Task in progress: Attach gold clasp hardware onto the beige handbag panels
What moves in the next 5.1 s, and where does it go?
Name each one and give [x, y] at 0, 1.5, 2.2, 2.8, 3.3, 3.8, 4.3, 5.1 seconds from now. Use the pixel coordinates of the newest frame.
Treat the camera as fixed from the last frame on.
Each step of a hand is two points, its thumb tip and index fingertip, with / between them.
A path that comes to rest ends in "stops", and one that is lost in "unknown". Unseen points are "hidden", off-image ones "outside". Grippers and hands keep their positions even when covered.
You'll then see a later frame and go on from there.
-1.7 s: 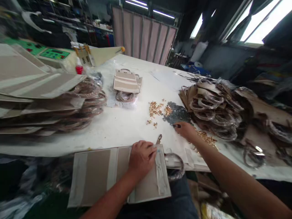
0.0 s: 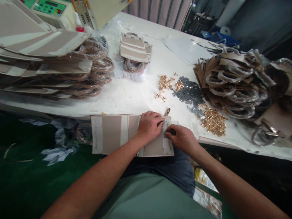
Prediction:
hand tool with wrapped handle: [173, 131] [174, 109] [169, 110] [174, 110] [175, 110] stops
left hand: [163, 122]/[165, 121] [161, 121]/[162, 119] [160, 117]/[157, 119] [160, 116]/[159, 118] [160, 116]/[158, 118] [162, 116]/[159, 118] [168, 153]/[168, 135] [159, 158]/[169, 138]
right hand: [168, 134]/[167, 134] [165, 104]/[169, 116] [160, 103]/[165, 117] [177, 97]/[179, 111] [174, 100]/[177, 113] [177, 101]/[179, 114] [171, 103]/[174, 115] [169, 102]/[173, 114]

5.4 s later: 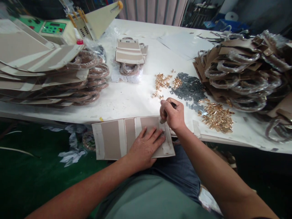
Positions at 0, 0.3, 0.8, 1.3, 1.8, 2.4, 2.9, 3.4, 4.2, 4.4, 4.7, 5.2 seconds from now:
beige and brown handbag panel with handles: [133, 138] [133, 136] [134, 133] [132, 134] [132, 136] [131, 136] [132, 134] [109, 147] [145, 178] [155, 162] [153, 142] [157, 135]
hand tool with wrapped handle: [168, 111] [178, 121] [178, 120] [175, 121] [170, 122] [167, 123] [170, 124] [246, 165] [245, 165] [226, 151] [202, 136] [185, 139]
left hand: [156, 158]/[165, 137] [157, 156]/[165, 137] [155, 154]/[165, 135] [154, 154]/[165, 136] [154, 154]/[164, 136] [154, 155]/[164, 138] [155, 155]/[164, 137] [147, 148]/[156, 133] [94, 134]/[122, 106] [120, 123]/[137, 107] [133, 117]/[134, 107] unknown
right hand: [162, 100]/[168, 112] [179, 105]/[184, 117] [181, 106]/[184, 117] [184, 106]/[185, 117] [165, 112]/[169, 125] [163, 114]/[169, 127] [167, 117]/[170, 129] [253, 145]/[244, 140] [281, 101]/[226, 146] [243, 98]/[214, 129] [205, 102]/[197, 124] [180, 113]/[180, 124]

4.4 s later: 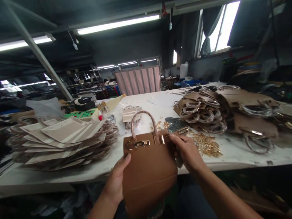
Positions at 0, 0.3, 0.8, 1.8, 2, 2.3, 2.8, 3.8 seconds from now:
beige and brown handbag panel with handles: [150, 173] [150, 166] [160, 171] [160, 169] [159, 168] [160, 170] [156, 175] [161, 174]
hand tool with wrapped handle: [179, 158] [175, 156] [181, 168] [180, 169] [181, 165] [182, 167] [165, 166] [152, 148]
right hand: [170, 134]/[175, 149] [167, 137]/[173, 150] [170, 147]/[175, 157] [170, 150]/[175, 160] [169, 153]/[173, 159] [170, 155]/[171, 152] [156, 160]/[157, 161] [146, 134]/[147, 136]

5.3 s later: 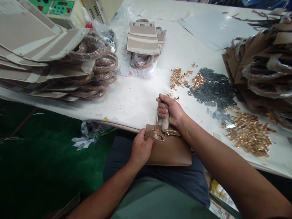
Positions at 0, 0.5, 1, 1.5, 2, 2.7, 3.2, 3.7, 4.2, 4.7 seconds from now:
beige and brown handbag panel with handles: [168, 148] [168, 150] [167, 149] [178, 191] hidden [188, 179] [187, 167] [197, 162] [207, 166] [204, 171]
hand tool with wrapped handle: [165, 117] [164, 117] [166, 115] [200, 211] hidden [195, 137] [187, 123] [185, 132] [181, 144] [164, 134]
small grey metal backing plate: hidden hidden hidden hidden hidden [166, 156] [164, 144] [167, 141] [167, 141] hidden
left hand: [156, 132]/[155, 132] [156, 132]/[155, 132] [156, 132]/[155, 131] outside/[179, 161] unknown
right hand: [158, 94]/[159, 100] [158, 94]/[159, 101] [165, 86]/[167, 95] [167, 198]/[173, 179] unknown

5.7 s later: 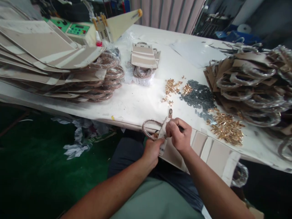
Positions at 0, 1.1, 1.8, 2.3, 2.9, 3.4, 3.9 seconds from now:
beige and brown handbag panel with handles: [198, 152] [203, 153] [196, 148] [196, 148] [191, 150] stops
hand tool with wrapped handle: [176, 129] [178, 129] [173, 132] [172, 130] [204, 111] [204, 117] [203, 118]
left hand: [168, 138]/[165, 135] [166, 138]/[170, 125] [167, 134]/[169, 120] [167, 133]/[169, 120] [166, 134]/[168, 120] [168, 128]/[169, 121] [168, 127]/[170, 119]
right hand: [173, 121]/[175, 134] [176, 127]/[174, 127] [173, 128]/[172, 130] [172, 129]/[171, 129] [198, 110]/[198, 108] [198, 111]/[197, 110] [196, 110]/[196, 110]

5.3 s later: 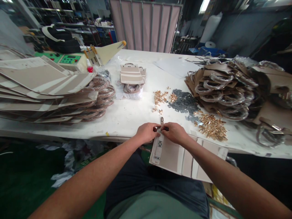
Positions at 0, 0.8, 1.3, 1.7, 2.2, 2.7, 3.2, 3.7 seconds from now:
hand tool with wrapped handle: [167, 129] [168, 127] [180, 119] [174, 121] [164, 114] [171, 118] [168, 115] [163, 119]
left hand: [159, 135]/[161, 127] [162, 129]/[158, 131] stops
right hand: [164, 131]/[162, 133] [165, 130]/[165, 130] [170, 118]/[169, 120] [183, 105]/[181, 115] [156, 110]/[160, 118] [168, 109]/[172, 120] [162, 108]/[166, 118] [155, 115]/[160, 122]

